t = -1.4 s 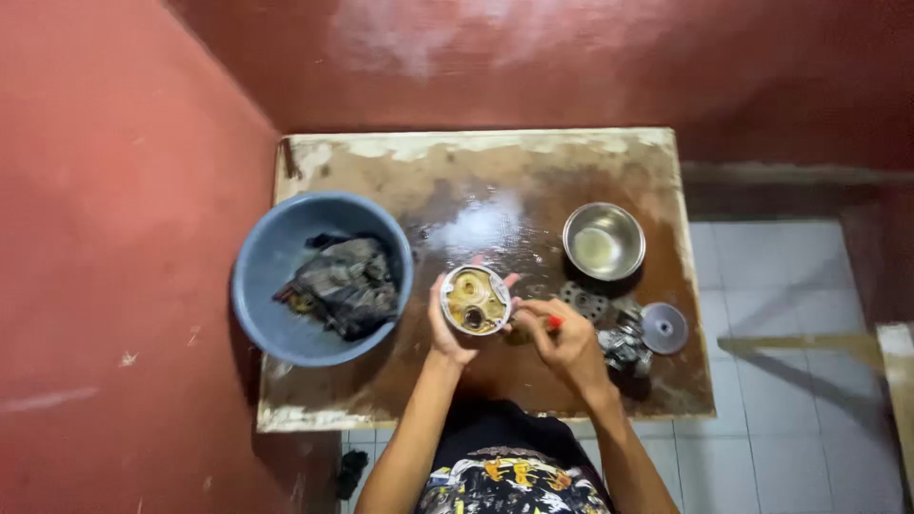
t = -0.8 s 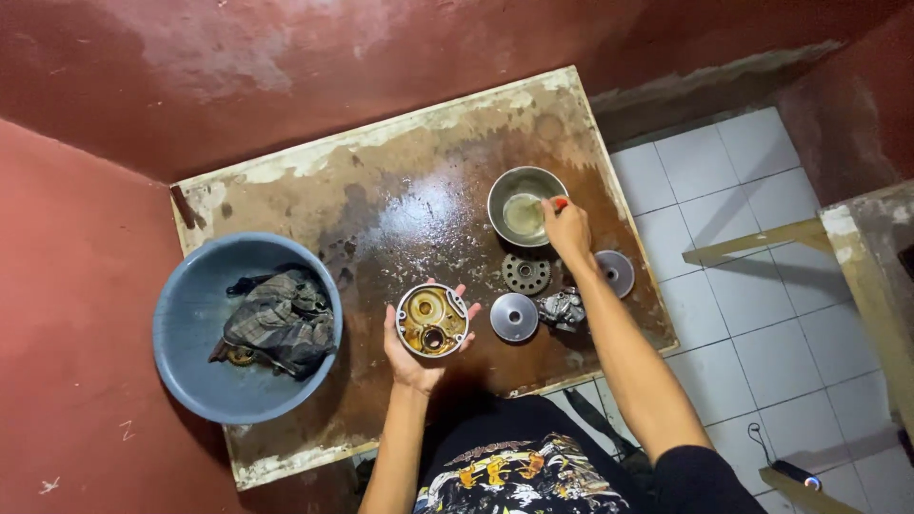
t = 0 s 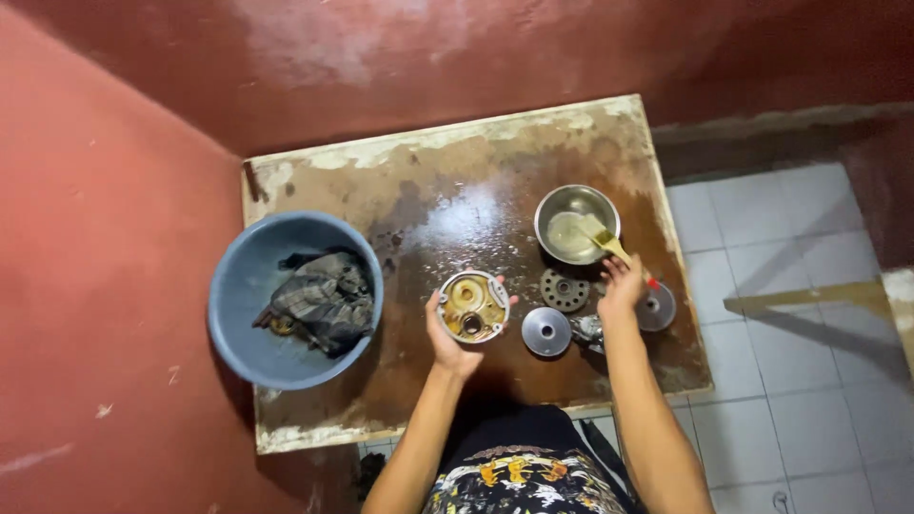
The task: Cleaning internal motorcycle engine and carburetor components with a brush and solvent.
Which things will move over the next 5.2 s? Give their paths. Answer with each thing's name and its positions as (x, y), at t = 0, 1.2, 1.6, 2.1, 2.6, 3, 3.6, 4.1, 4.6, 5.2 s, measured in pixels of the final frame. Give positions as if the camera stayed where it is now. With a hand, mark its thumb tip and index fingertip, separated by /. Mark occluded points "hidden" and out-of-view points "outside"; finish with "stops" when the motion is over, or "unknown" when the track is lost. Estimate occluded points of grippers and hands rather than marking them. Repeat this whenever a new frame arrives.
round metal engine cover: (473, 307) (452, 292) (450, 295) (446, 293) (444, 291) (446, 288) (442, 289) (452, 289) (446, 293) (432, 291)
wooden paintbrush with red tip: (615, 248) (470, 331) (483, 322) (460, 344) (492, 305) (470, 335) (466, 335) (480, 308) (492, 311) (497, 309)
left hand: (435, 288)/(477, 269) (409, 275)/(450, 248) (409, 277)/(448, 252) (403, 275)/(443, 251) (402, 277)/(428, 244) (404, 271)/(445, 242) (400, 270)/(435, 242) (408, 270)/(445, 240) (399, 275)/(434, 245) (388, 276)/(420, 239)
right hand: (632, 252)/(619, 254) (495, 332)/(489, 325) (496, 322)/(490, 318) (479, 346)/(475, 343) (499, 326)/(490, 320) (493, 337)/(488, 337) (490, 337)/(484, 338) (495, 319)/(485, 315) (499, 320)/(490, 324) (504, 324)/(496, 329)

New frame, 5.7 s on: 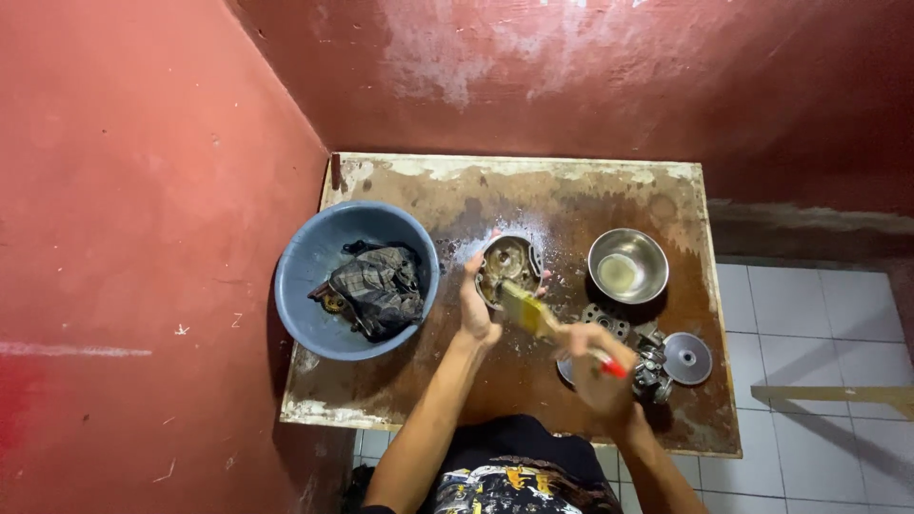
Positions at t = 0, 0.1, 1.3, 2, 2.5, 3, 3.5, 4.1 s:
round metal engine cover: (508, 271) (508, 269) (526, 272) (517, 271) (520, 272) (517, 276) (508, 268) (489, 261)
wooden paintbrush with red tip: (556, 328) (566, 311) (549, 318) (562, 329) (548, 327) (587, 299) (549, 330) (534, 316)
left hand: (476, 253)/(502, 229) (476, 255)/(498, 230) (490, 254)/(521, 245) (483, 252)/(510, 230) (488, 254)/(514, 228) (487, 257)/(510, 235) (474, 247)/(506, 228) (458, 239)/(490, 220)
right hand: (574, 332)/(562, 326) (577, 328)/(563, 325) (569, 331)/(559, 339) (581, 331)/(569, 339) (567, 339)/(559, 342) (581, 322)/(573, 318) (567, 336)/(557, 335) (548, 324)/(541, 327)

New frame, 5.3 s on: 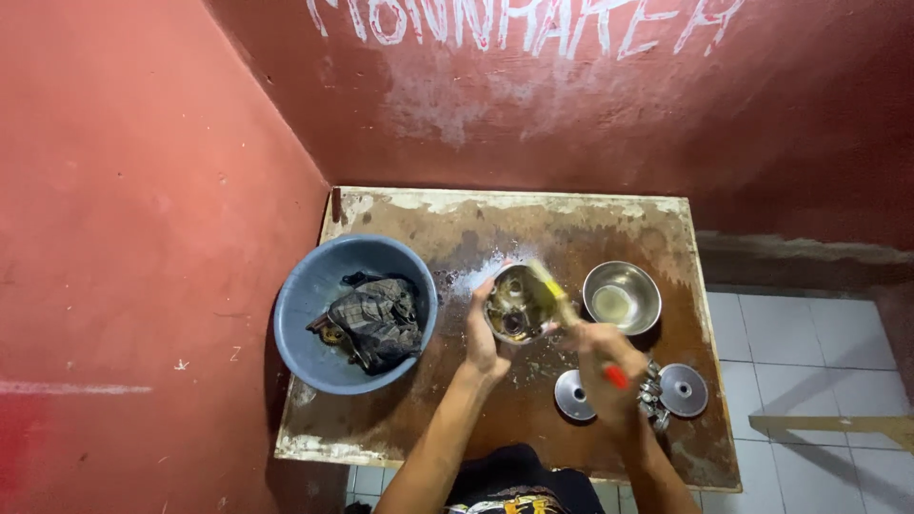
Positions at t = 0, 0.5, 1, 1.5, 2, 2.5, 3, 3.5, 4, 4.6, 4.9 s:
round metal engine cover: (518, 303) (526, 301) (531, 301) (532, 302) (530, 295) (530, 299) (532, 299) (536, 301) (526, 308) (511, 315) (504, 317)
wooden paintbrush with red tip: (573, 318) (555, 351) (561, 333) (583, 331) (549, 346) (589, 314) (568, 341) (559, 337) (593, 321) (580, 340) (568, 347)
left hand: (485, 283)/(510, 262) (490, 275)/(527, 260) (494, 273)/(532, 259) (496, 273)/(532, 263) (493, 268)/(529, 252) (494, 272)/(528, 255) (496, 269)/(532, 256) (500, 268)/(537, 256) (492, 279)/(527, 264) (475, 294)/(501, 272) (467, 301)/(490, 277)
right hand: (561, 350)/(555, 347) (573, 365)/(562, 360) (586, 344)/(572, 346) (611, 352)/(581, 339) (582, 355)/(569, 357) (597, 337)/(580, 333) (592, 344)/(576, 347) (588, 351)/(573, 348) (609, 353)/(593, 346) (590, 351)/(570, 349) (588, 356)/(566, 357)

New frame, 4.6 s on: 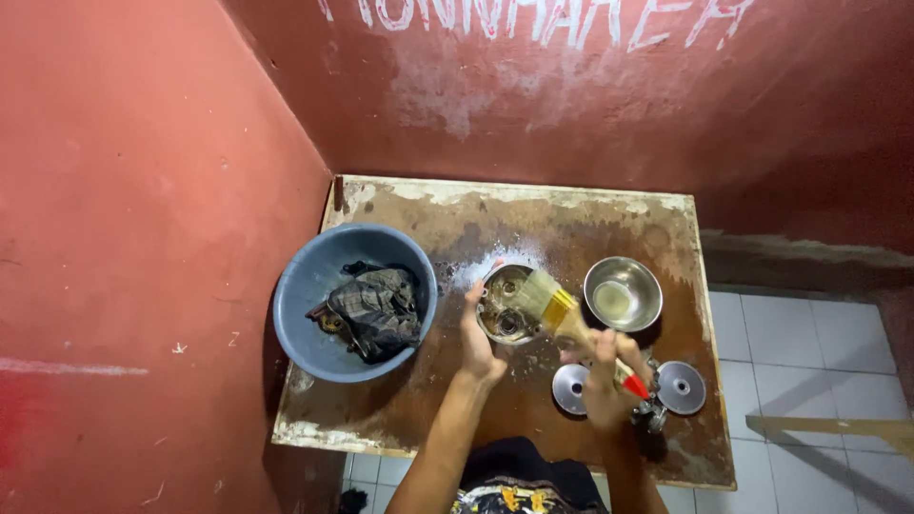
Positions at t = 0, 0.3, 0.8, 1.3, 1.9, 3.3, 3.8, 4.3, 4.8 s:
round metal engine cover: (511, 304) (504, 306) (498, 305) (515, 308) (517, 309) (521, 301) (528, 311) stops
wooden paintbrush with red tip: (580, 330) (568, 337) (537, 358) (583, 319) (561, 340) (550, 356) (598, 321) (554, 361) (575, 335)
left hand: (475, 283)/(502, 261) (467, 290)/(491, 267) (458, 289)/(490, 262) (477, 286)/(506, 264) (481, 287)/(511, 264) (477, 276)/(525, 252) (490, 283)/(529, 261) stops
right hand: (589, 341)/(570, 339) (587, 345)/(566, 346) (567, 363)/(558, 364) (598, 344)/(574, 335) (580, 341)/(563, 343) (578, 373)/(566, 374) (612, 339)/(600, 354) (596, 385)/(590, 375) (592, 344)/(578, 346)

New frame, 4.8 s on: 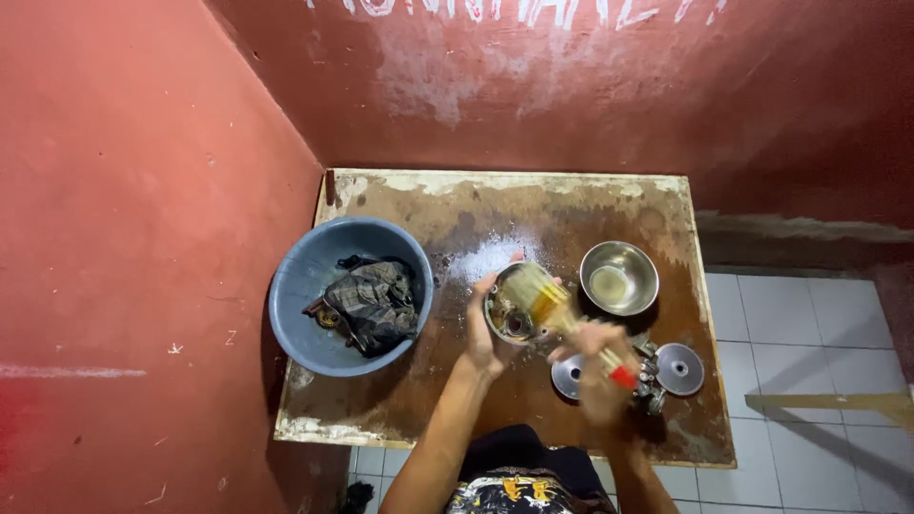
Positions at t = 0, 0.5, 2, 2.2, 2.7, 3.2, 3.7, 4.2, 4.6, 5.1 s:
round metal engine cover: (521, 303) (512, 312) (515, 310) (520, 312) (511, 307) (507, 303) (512, 309) (485, 300) (461, 323) (484, 312)
wooden paintbrush with red tip: (570, 323) (570, 342) (539, 358) (565, 332) (580, 333) (538, 365) (563, 325) (562, 335) (589, 243) (635, 267)
left hand: (484, 273)/(522, 251) (477, 283)/(516, 264) (481, 280)/(519, 265) (487, 281)/(523, 266) (474, 277)/(513, 259) (476, 274)/(510, 253) (485, 283)/(511, 265) (463, 274)/(491, 261) (438, 298)/(458, 289) (446, 288)/(496, 278)
right hand: (586, 331)/(573, 333) (587, 337)/(573, 349) (558, 362)/(555, 364) (584, 340)/(574, 346) (588, 345)/(580, 350) (565, 369)/(558, 377) (578, 345)/(570, 349) (582, 328)/(579, 340) (591, 244)/(598, 242) (650, 263)/(645, 266)

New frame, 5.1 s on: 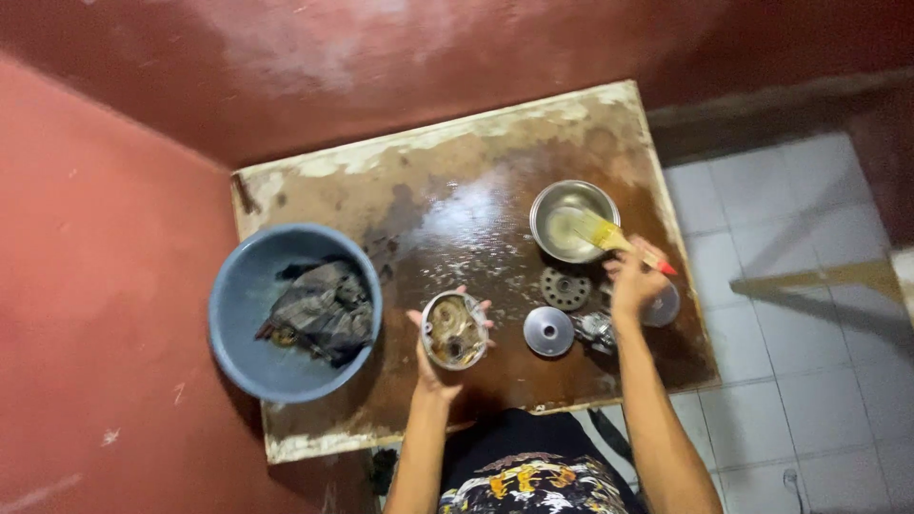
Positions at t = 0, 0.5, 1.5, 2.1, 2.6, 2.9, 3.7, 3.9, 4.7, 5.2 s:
round metal engine cover: (454, 330) (489, 314) (465, 315) stops
wooden paintbrush with red tip: (621, 243) (559, 303) (494, 357) (496, 362) (531, 342) (539, 342) (504, 395) (523, 359) (509, 384) (519, 357)
left hand: (408, 311)/(463, 288) (452, 293)/(483, 264) (419, 294)/(452, 255) (408, 300)/(443, 262) (410, 295)/(447, 257) (411, 293)/(441, 256) (403, 299)/(442, 259) stops
right hand: (637, 238)/(632, 239) (586, 310)/(575, 308) (509, 373)/(509, 370) (508, 382)/(509, 367) (536, 365)/(534, 355) (549, 349)/(547, 346) (531, 401)/(524, 398) (539, 374)/(532, 373) (531, 398)/(518, 389) (531, 371)/(526, 364)

